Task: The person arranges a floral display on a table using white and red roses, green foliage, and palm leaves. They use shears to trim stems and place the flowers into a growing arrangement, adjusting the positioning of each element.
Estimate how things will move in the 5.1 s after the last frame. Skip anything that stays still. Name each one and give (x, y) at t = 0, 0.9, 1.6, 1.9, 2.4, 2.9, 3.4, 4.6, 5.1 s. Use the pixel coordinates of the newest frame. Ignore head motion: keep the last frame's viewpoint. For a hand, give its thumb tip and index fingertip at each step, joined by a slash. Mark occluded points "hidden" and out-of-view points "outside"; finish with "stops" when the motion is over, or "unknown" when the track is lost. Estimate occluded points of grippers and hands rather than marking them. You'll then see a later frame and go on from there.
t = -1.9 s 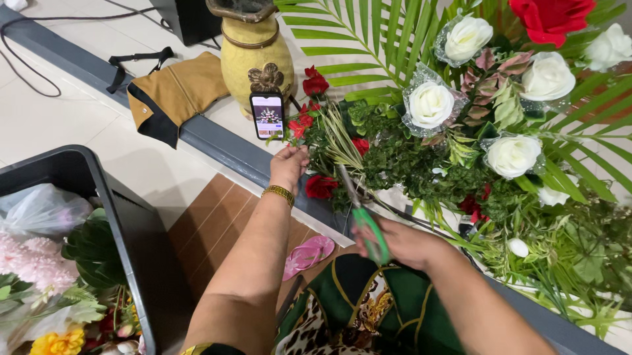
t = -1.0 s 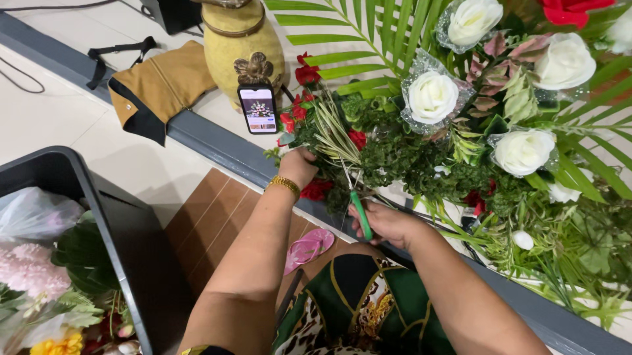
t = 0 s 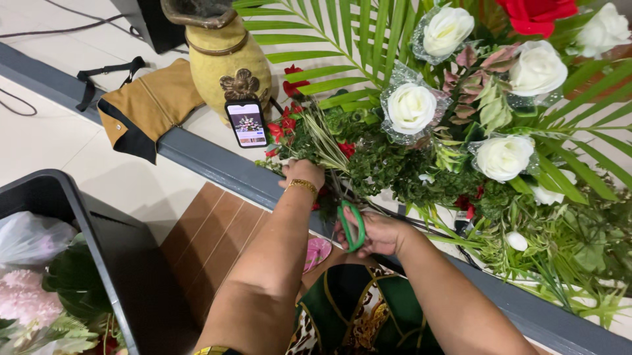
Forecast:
green-handled scissors: (347, 213) (344, 208) (392, 214) (397, 212) (410, 222) stops
dark green leafy sprig: hidden (312, 157) (289, 152) (339, 205) (457, 222) (472, 231) (454, 220) (435, 209) (448, 205)
left hand: (324, 166)/(307, 165) (325, 161)/(316, 172) (303, 173)/(301, 172) (327, 223)/(326, 219) (411, 218)/(415, 215) (331, 166)/(335, 161) (344, 142)/(324, 136) (340, 119)/(343, 113) (337, 118)/(345, 120)
right hand: (346, 209)/(339, 230) (345, 192)/(333, 221) (399, 233)/(408, 214) (411, 216)/(417, 207) (425, 226)/(428, 214) (475, 204)/(471, 201) (454, 202)/(461, 196) (439, 204)/(449, 198) (465, 190)/(466, 179)

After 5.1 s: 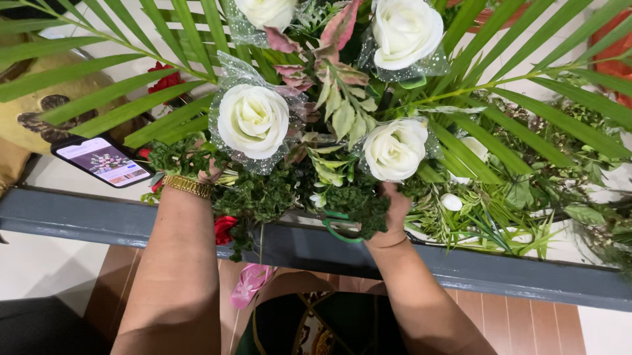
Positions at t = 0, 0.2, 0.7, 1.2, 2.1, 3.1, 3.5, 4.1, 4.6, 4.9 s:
leafy branch with brown stem: hidden hidden hidden hidden hidden (241, 210) (201, 219) (162, 261) (259, 230) (429, 217)
left hand: (218, 126)/(233, 123) (216, 127)/(229, 122) (219, 162)/(213, 144) (287, 221)/(284, 215) (261, 233)/(261, 231) (207, 195)/(196, 200) (168, 198)/(173, 207) (217, 270)/(221, 262) (251, 302)/(255, 291) outside
right hand: (382, 175)/(381, 162) (381, 171)/(378, 159) (383, 212)/(382, 188) (380, 233)/(379, 222) (372, 224)/(372, 217) (278, 234)/(288, 216) (257, 232)/(260, 221) (236, 279)/(236, 281) (309, 290)/(303, 294) (444, 294)/(436, 290)

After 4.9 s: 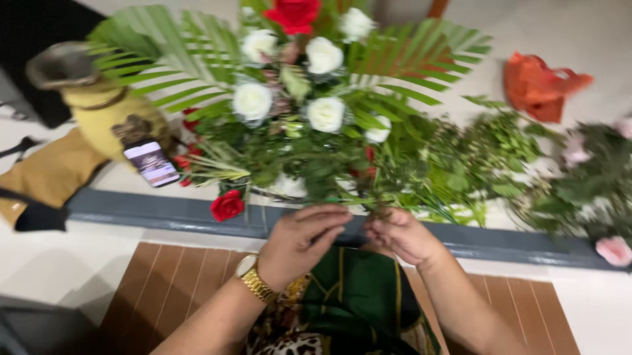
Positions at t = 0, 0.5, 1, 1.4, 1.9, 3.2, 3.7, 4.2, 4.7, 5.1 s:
green-handled scissors: (313, 209) (313, 209) (313, 209) (319, 211) (358, 218) (420, 231) (436, 226) (438, 223) stops
leafy branch with brown stem: (360, 173) (434, 193) (417, 195) (417, 195) (417, 195) (419, 198) (416, 189) (393, 197) stops
small green leafy sprig: hidden hidden hidden hidden hidden hidden (404, 184) (368, 221) (312, 227) (253, 234)
left hand: (337, 231)/(345, 216) (351, 243)/(358, 231) (307, 211)/(310, 208) (303, 211)/(308, 208) (328, 218)/(335, 221) (402, 202)/(400, 199) (405, 192)/(405, 189) (360, 204)/(358, 203) (303, 211)/(303, 210) (248, 221)/(247, 213)
right hand: (376, 223)/(372, 223) (433, 221)/(429, 223) (374, 213)/(371, 208) (330, 216)/(324, 206) (366, 234)/(364, 224) (416, 225)/(410, 249) (426, 243)/(435, 243) (410, 212)/(412, 212) (310, 216)/(316, 210) (287, 231)/(283, 224)

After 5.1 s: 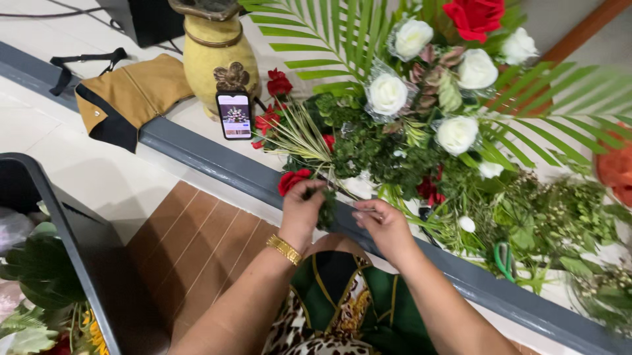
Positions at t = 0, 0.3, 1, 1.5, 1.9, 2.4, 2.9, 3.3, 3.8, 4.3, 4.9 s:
small green leafy sprig: (325, 205) (302, 158) (305, 142) (311, 141) (318, 140) (325, 141) (328, 142) (328, 132) (332, 136) hidden hidden
left hand: (325, 192)/(326, 183) (309, 155)/(306, 151) (313, 140)/(311, 137) (319, 140)/(317, 137) (324, 143)/(319, 137) (329, 147)/(318, 141) (326, 149)/(321, 145) (331, 141)/(319, 126) (338, 135)/(326, 121) (290, 144)/(288, 137) (303, 195)/(302, 193)
right hand: (359, 214)/(356, 206) (369, 205)/(364, 200) (365, 157)/(372, 135) (380, 154)/(384, 136) (376, 158)/(375, 138) (377, 149)/(372, 131) (378, 147)/(374, 127) (380, 146)/(377, 124) (378, 146)/(374, 124) (379, 151)/(376, 137) (373, 206)/(359, 188)

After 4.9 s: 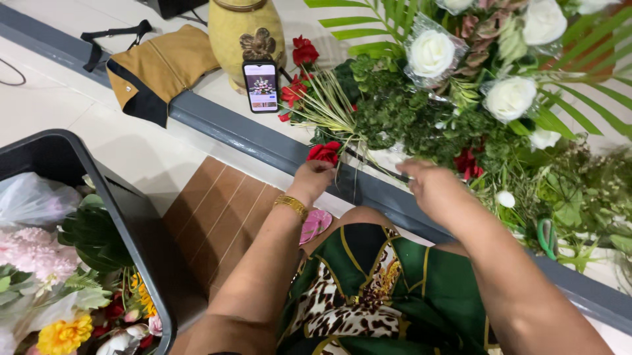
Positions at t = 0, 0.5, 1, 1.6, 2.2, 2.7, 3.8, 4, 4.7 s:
green-handled scissors: (546, 235) (546, 235) (546, 235) (534, 226) (548, 235) (521, 221) (578, 226) (563, 221) (570, 246)
leafy branch with brown stem: (499, 202) (499, 202) (499, 202) (499, 202) (499, 202) (499, 202) (520, 204) (508, 201) (501, 194)
left hand: (335, 172)/(333, 170) (395, 185)/(399, 178) (400, 201)/(404, 191) (395, 200)/(399, 189) (392, 203)/(395, 192) (391, 205)/(393, 195) (517, 218)/(511, 216) (495, 216)/(489, 215) (489, 210)/(485, 210)
right hand: (412, 183)/(398, 164) (433, 202)/(427, 193) (449, 211)/(447, 205) (528, 232)/(540, 236) (521, 236)/(529, 242) (511, 237)/(531, 236) (538, 234)/(540, 227) (519, 230)/(526, 225) (558, 250)/(523, 255)

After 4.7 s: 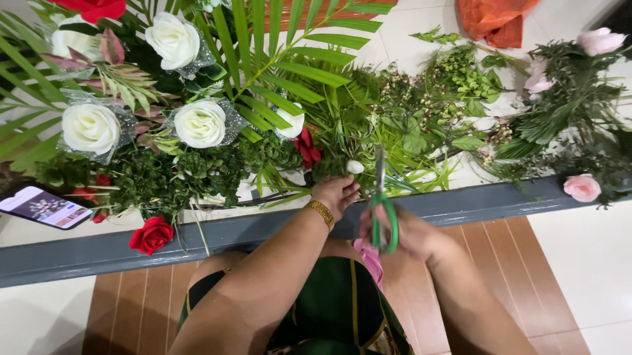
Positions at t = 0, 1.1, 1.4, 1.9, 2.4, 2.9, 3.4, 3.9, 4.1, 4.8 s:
green-handled scissors: (381, 202) (386, 198) (387, 175) stops
leafy branch with brown stem: (348, 158) (344, 173) (345, 183) stops
small green leafy sprig: (346, 153) (338, 164) (335, 189) (303, 194) (276, 230) (291, 168) (274, 170) (271, 163) stops
left hand: (350, 176)/(347, 177) (356, 185)/(352, 186) (331, 207)/(327, 206) (288, 209)/(293, 207) (257, 231)/(260, 236) (205, 226)/(211, 233) (124, 180)/(126, 176) (138, 160)/(142, 161) (130, 156)/(134, 157) (104, 126)/(109, 127)
right hand: (384, 205)/(369, 219) (376, 207)/(383, 210) (386, 187)/(396, 185) (300, 209)/(296, 198) (278, 238)/(253, 221) (280, 190)/(282, 190) (272, 190)/(268, 183) (277, 177)/(276, 170) (276, 175)/(276, 172) (276, 171)/(272, 170)

